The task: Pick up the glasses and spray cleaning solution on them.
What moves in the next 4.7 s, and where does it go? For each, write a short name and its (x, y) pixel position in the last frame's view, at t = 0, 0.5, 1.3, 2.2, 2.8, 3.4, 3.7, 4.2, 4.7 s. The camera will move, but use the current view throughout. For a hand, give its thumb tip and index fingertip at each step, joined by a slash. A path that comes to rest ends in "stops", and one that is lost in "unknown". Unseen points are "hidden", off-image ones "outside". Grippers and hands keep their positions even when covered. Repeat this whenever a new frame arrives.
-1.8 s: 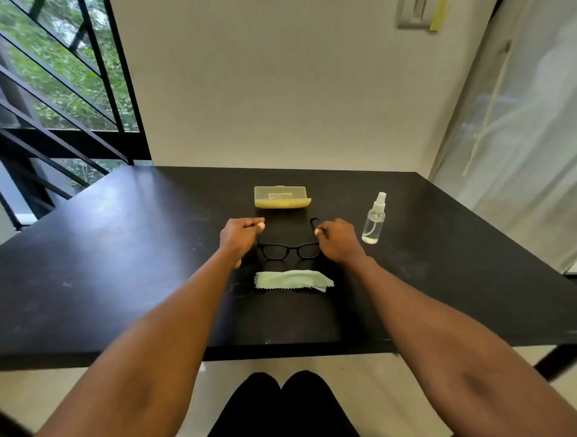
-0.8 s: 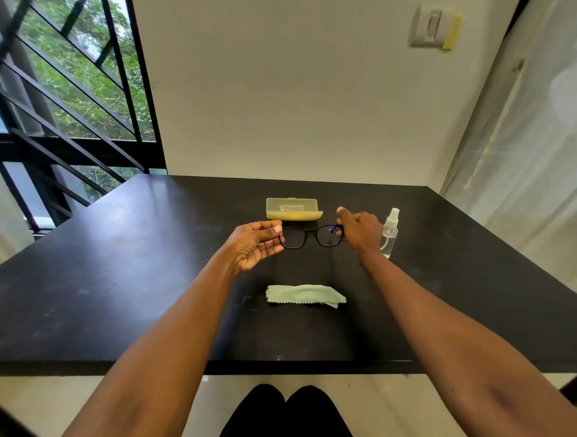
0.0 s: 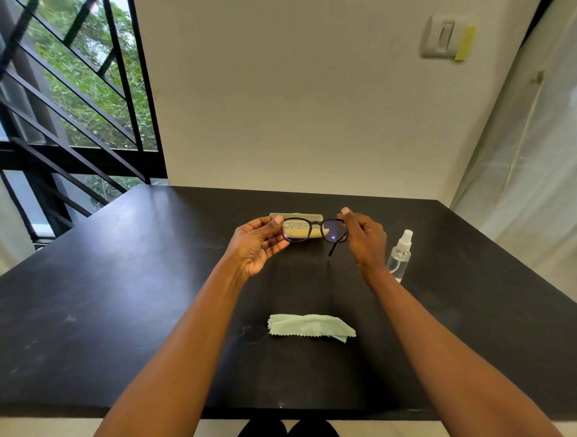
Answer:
small clear spray bottle: (400, 257) (400, 257) (400, 257) (392, 255) (365, 257) (320, 249) (310, 250) (315, 246) (347, 246)
right hand: (347, 210)/(337, 220) (344, 216)/(336, 214) (409, 205)/(410, 202) (377, 255)/(408, 222) (357, 250)/(375, 216) (308, 260)/(317, 221) (302, 258)/(308, 220) (305, 253)/(312, 217) (338, 252)/(347, 218)

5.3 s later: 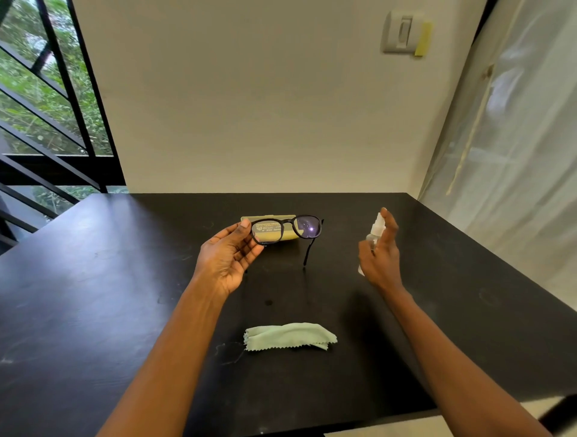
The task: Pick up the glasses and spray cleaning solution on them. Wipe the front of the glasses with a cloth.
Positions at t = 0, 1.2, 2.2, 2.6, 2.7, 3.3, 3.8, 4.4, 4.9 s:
small clear spray bottle: (372, 240) (372, 253) stops
light green cleaning cloth: (289, 337) (289, 337) (313, 274) (281, 226) (275, 230) (286, 235) (268, 242) (275, 237) (290, 244)
right hand: (363, 240)/(381, 209) (306, 319)/(303, 312) (311, 239)/(312, 239) (287, 241)/(281, 219) (281, 250)/(273, 226) (292, 251)/(282, 227) (279, 259)/(265, 242) (281, 252)/(270, 230) (296, 258)/(284, 235)

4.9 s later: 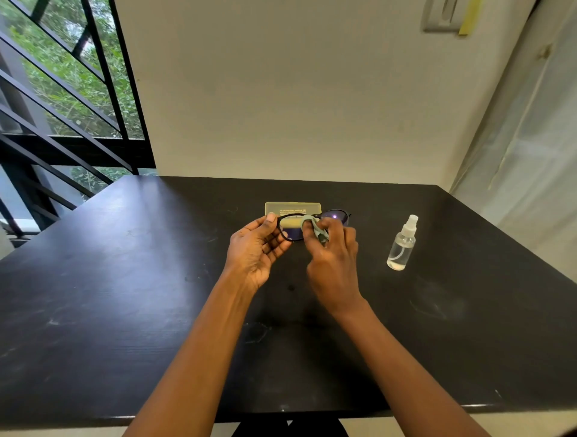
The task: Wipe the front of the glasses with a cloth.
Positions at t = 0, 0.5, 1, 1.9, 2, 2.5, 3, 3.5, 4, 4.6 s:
light green cleaning cloth: (317, 230) (297, 230) (317, 231) (316, 236) (319, 232) (301, 232) (316, 243) (301, 253) (300, 257) (307, 228)
right hand: (321, 245)/(311, 221) (303, 246)/(290, 223) (321, 245)/(310, 222) (320, 248)/(310, 229) (323, 245)/(312, 224) (305, 246)/(292, 224) (325, 256)/(315, 229) (309, 252)/(312, 229) (311, 244)/(312, 222) (288, 234)/(292, 220)

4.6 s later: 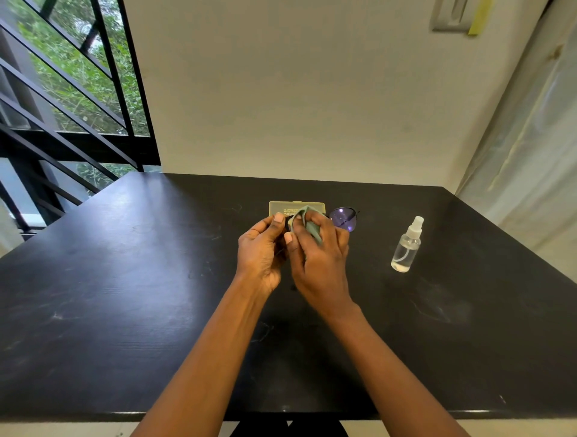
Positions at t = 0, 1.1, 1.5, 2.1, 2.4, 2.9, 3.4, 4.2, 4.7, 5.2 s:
light green cleaning cloth: (311, 227) (313, 236) (301, 235) (301, 231) (305, 241) (314, 228) (302, 240) (340, 229) (338, 230) (336, 244)
right hand: (292, 233)/(297, 219) (315, 251)/(312, 226) (305, 251)/(297, 231) (298, 247)/(294, 225) (309, 261)/(302, 238) (312, 240)/(307, 220) (304, 257)/(295, 237) (328, 231)/(338, 208) (333, 249)/(328, 224) (342, 242)/(338, 218)

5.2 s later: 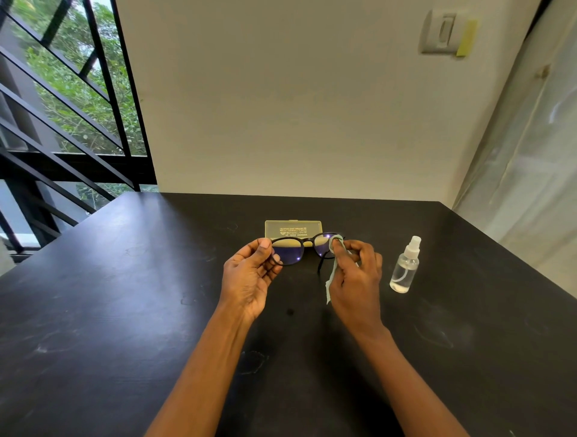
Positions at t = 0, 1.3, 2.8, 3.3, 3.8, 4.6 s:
light green cleaning cloth: (333, 267) (330, 253) (336, 249) (330, 260) (334, 251) (335, 266)
right hand: (338, 264)/(334, 240) (332, 269)/(319, 245) (322, 262)/(328, 233) (322, 255)/(321, 251) (321, 255)/(331, 235) (327, 259)/(339, 248)

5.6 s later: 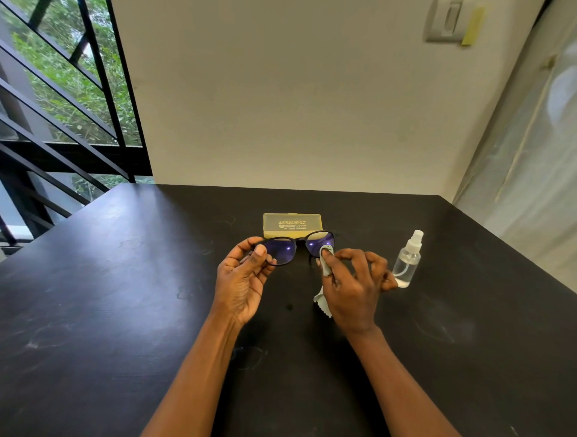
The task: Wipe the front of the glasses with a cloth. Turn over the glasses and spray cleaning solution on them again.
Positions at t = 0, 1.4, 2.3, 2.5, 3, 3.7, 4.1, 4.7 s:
black-framed glasses: (300, 244) (306, 250) (302, 247) (302, 247) (294, 243) (305, 266) (301, 270) (322, 247)
light green cleaning cloth: (325, 281) (340, 256) (336, 264) (343, 269) (306, 320) (324, 319) stops
left hand: (268, 250)/(264, 239) (271, 252)/(269, 241) (265, 248)/(265, 239) (265, 248)/(266, 239) (261, 247)/(260, 237) (267, 256)/(269, 244) (266, 253)/(268, 238) (256, 236)/(266, 257)
right hand: (328, 259)/(330, 247) (324, 261)/(335, 236) (344, 262)/(340, 241) (354, 258)/(352, 238) (295, 293)/(306, 310) (354, 251)/(348, 255) (355, 250)/(351, 249) (350, 223)/(344, 223)

